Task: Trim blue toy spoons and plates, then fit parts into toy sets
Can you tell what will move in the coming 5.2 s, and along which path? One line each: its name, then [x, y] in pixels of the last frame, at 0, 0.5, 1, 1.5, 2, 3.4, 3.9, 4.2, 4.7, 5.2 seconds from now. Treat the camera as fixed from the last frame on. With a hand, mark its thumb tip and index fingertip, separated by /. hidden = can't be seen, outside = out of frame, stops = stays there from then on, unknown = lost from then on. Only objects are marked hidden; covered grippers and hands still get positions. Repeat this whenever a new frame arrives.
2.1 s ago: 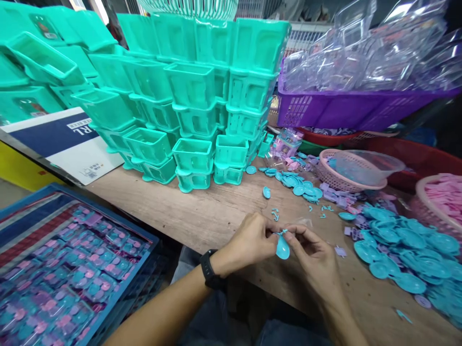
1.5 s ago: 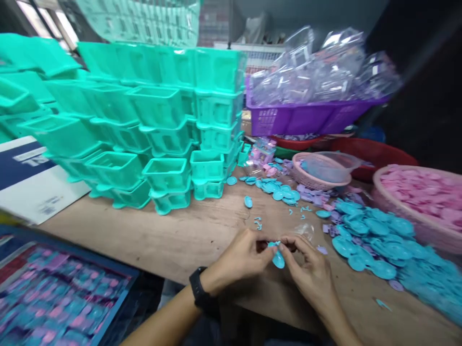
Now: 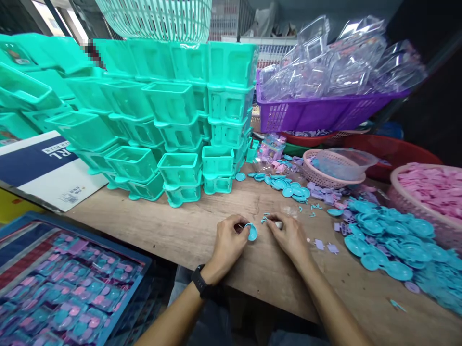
small white-handled trimming knife: [277, 224] [287, 234] hidden hidden hidden [273, 217] [290, 231] [289, 241] [294, 249] [291, 249]
blue oval toy plate: [251, 232] [256, 236] [271, 252] [273, 251] [271, 251] hidden hidden hidden hidden hidden
blue oval toy plate: hidden hidden hidden hidden hidden hidden hidden [260, 220] [273, 238] [275, 236]
left hand: [248, 228]/[253, 229] [252, 231]/[257, 231] [266, 242]/[275, 243] [266, 243]/[273, 249] [266, 243]/[272, 247] [251, 214]/[254, 208] [252, 210]/[255, 208] [260, 216]/[259, 215] [269, 232]/[271, 232] [270, 236]/[278, 241]
right hand: [269, 221]/[265, 220] [274, 229]/[269, 227] [274, 238]/[272, 236] [276, 236]/[273, 236] [277, 238]/[273, 238] [271, 217]/[266, 215] [280, 226]/[276, 226] [283, 237]/[280, 233] [283, 238]/[279, 239] [282, 236]/[277, 241]

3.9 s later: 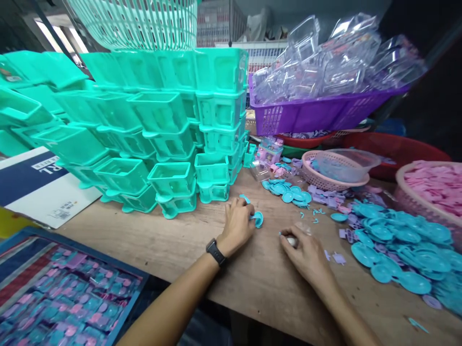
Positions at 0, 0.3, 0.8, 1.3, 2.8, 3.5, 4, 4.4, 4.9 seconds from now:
small white-handled trimming knife: [291, 240] [290, 253] [295, 264] [292, 264] [311, 223] hidden hidden hidden [435, 240]
blue oval toy plate: hidden [258, 231] [273, 251] [275, 250] hidden hidden hidden hidden hidden
blue oval toy plate: [258, 218] [258, 218] [258, 218] [258, 218] [257, 238] [266, 252] [267, 252] [290, 254] hidden
left hand: [251, 218]/[253, 217] [258, 226]/[257, 225] [268, 245]/[271, 245] [269, 249]/[277, 254] [257, 239]/[256, 236] [277, 244]/[266, 248] [275, 245]/[269, 249] [282, 244]/[277, 247] [243, 214]/[245, 216]
right hand: [281, 236]/[277, 236] [284, 249]/[280, 244] [283, 252]/[279, 252] [281, 249]/[277, 254] [300, 219]/[299, 221] [284, 253]/[286, 250] [280, 253]/[281, 249] [301, 249]/[302, 248] [399, 224]/[394, 220]

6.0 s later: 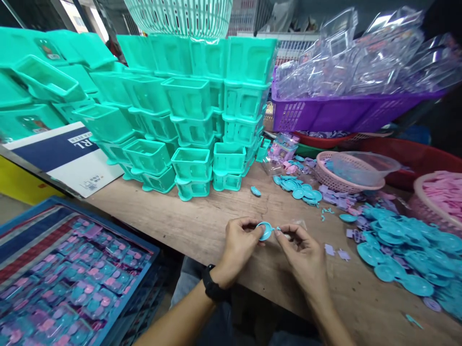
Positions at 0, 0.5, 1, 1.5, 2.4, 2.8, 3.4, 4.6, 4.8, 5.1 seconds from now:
small white-handled trimming knife: [289, 239] [290, 242] [305, 240] outside hidden hidden hidden [319, 236] [327, 245] [332, 245]
blue oval toy plate: [264, 231] [266, 231] [287, 232] hidden hidden hidden hidden hidden hidden hidden
blue oval toy plate: [256, 191] [256, 191] [256, 191] [257, 192] [280, 242] [284, 250] [301, 252] hidden hidden hidden
left hand: [268, 226]/[266, 227] [267, 226]/[269, 228] [276, 219]/[277, 222] [256, 195]/[258, 188] [283, 236]/[282, 239] [288, 242]/[289, 255] [307, 242]/[306, 256] [279, 221]/[278, 211] [271, 225]/[272, 221] [264, 230]/[268, 228]
right hand: [276, 230]/[278, 231] [276, 232]/[276, 234] [294, 230]/[294, 234] [435, 227]/[427, 225] [297, 235]/[296, 235] [297, 242]/[297, 241] [309, 241]/[307, 242] [318, 234]/[309, 230] [321, 241]/[313, 235] [324, 241]/[320, 241]

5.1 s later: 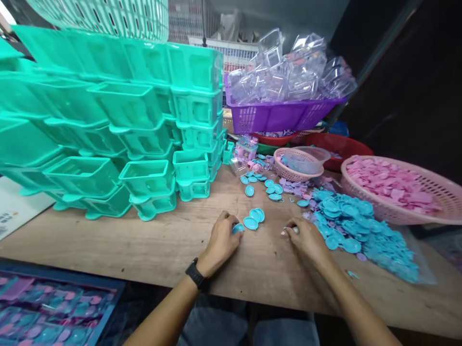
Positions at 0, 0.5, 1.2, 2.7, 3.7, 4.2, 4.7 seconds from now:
small white-handled trimming knife: [295, 230] [294, 228] [292, 226] [284, 248] [385, 207] [333, 215] [287, 221]
blue oval toy plate: [238, 229] [236, 234] [247, 238] [264, 239] hidden hidden hidden
blue oval toy plate: [250, 223] [250, 223] [250, 223] [250, 223] [251, 223] [250, 229] [258, 237]
left hand: [237, 232]/[240, 229] [233, 234]/[239, 235] [245, 238]/[249, 238] [260, 241]/[270, 240] [249, 223]/[247, 212] [244, 228]/[251, 229] [254, 233]/[259, 234]
right hand: [288, 228]/[285, 229] [286, 224]/[284, 227] [285, 226]/[284, 228] [270, 238]/[267, 238] [365, 195]/[363, 204] [287, 200]/[283, 201] [276, 218]/[277, 220]

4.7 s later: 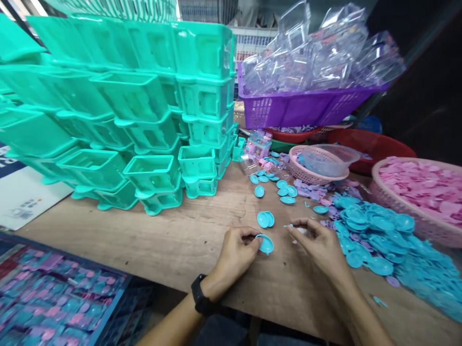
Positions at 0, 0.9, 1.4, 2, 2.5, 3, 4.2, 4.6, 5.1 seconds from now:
small white-handled trimming knife: [300, 230] [293, 254] [293, 252] [292, 255] [409, 228] hidden [285, 244] [296, 241] [431, 228]
blue oval toy plate: [263, 219] [263, 219] [263, 219] [263, 219] [266, 224] [261, 231] [268, 233] [281, 228] hidden
left hand: [261, 239]/[266, 241] [275, 240]/[276, 244] [271, 239]/[277, 242] [279, 245]/[283, 246] [259, 221]/[260, 220] [254, 231]/[257, 232] [265, 232]/[272, 234] [277, 233]/[280, 239] [272, 204]/[275, 208]
right hand: [287, 225]/[288, 226] [285, 247]/[285, 246] [288, 247]/[285, 247] [289, 247]/[283, 250] [384, 214]/[380, 214] [305, 206]/[304, 211] [274, 233]/[269, 236] [288, 229]/[283, 234] [418, 214]/[408, 217]

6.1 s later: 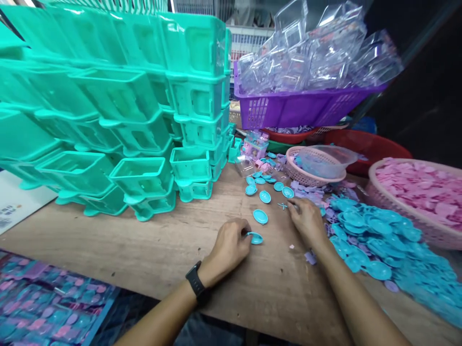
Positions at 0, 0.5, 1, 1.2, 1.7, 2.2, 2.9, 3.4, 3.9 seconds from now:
small white-handled trimming knife: [295, 207] [294, 217] [276, 246] [275, 246] [279, 247] [407, 219] [287, 212] [279, 245] [276, 242]
blue oval toy plate: [254, 238] [254, 239] [259, 239] [260, 237] [265, 235] hidden hidden hidden hidden
blue oval toy plate: [260, 216] [260, 216] [260, 216] [260, 216] [260, 216] [263, 217] [256, 221] [264, 233] [266, 235]
left hand: [247, 238]/[251, 237] [249, 234]/[254, 235] [256, 238]/[263, 238] [257, 237]/[265, 238] [261, 239]/[267, 248] [259, 210]/[260, 204] [251, 219]/[255, 218] [260, 230]/[264, 228] [270, 238]/[270, 230]
right hand: [288, 206]/[283, 203] [288, 215]/[286, 215] [266, 238]/[264, 240] [266, 237]/[263, 239] [269, 237]/[264, 241] [386, 206]/[380, 206] [284, 204]/[283, 207] [282, 236]/[281, 234] [280, 241]/[278, 237]

